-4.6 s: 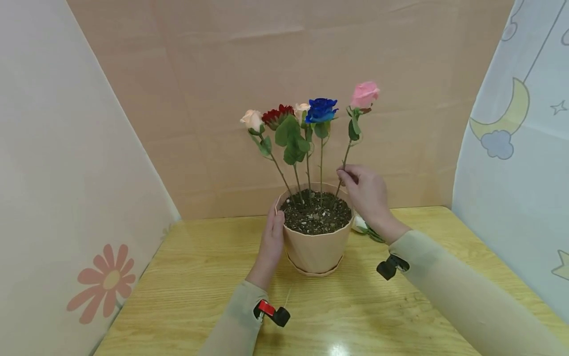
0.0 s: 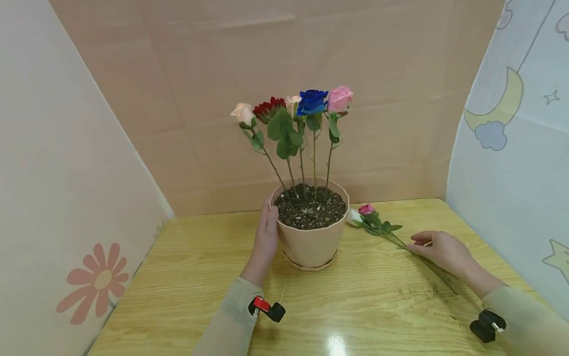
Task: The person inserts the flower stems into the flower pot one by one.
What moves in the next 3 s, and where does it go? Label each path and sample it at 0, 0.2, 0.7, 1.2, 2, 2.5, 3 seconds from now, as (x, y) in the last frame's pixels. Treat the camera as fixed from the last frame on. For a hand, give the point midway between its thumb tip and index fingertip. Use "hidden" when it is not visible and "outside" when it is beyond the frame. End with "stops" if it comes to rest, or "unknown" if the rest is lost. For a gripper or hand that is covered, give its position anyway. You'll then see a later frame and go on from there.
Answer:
small magenta rose: (366, 210) (366, 210) (367, 208) (368, 209) (374, 208) (382, 188) (398, 157)
right hand: (419, 245) (418, 247) (416, 250) (418, 247) (419, 247) (419, 234) (416, 217)

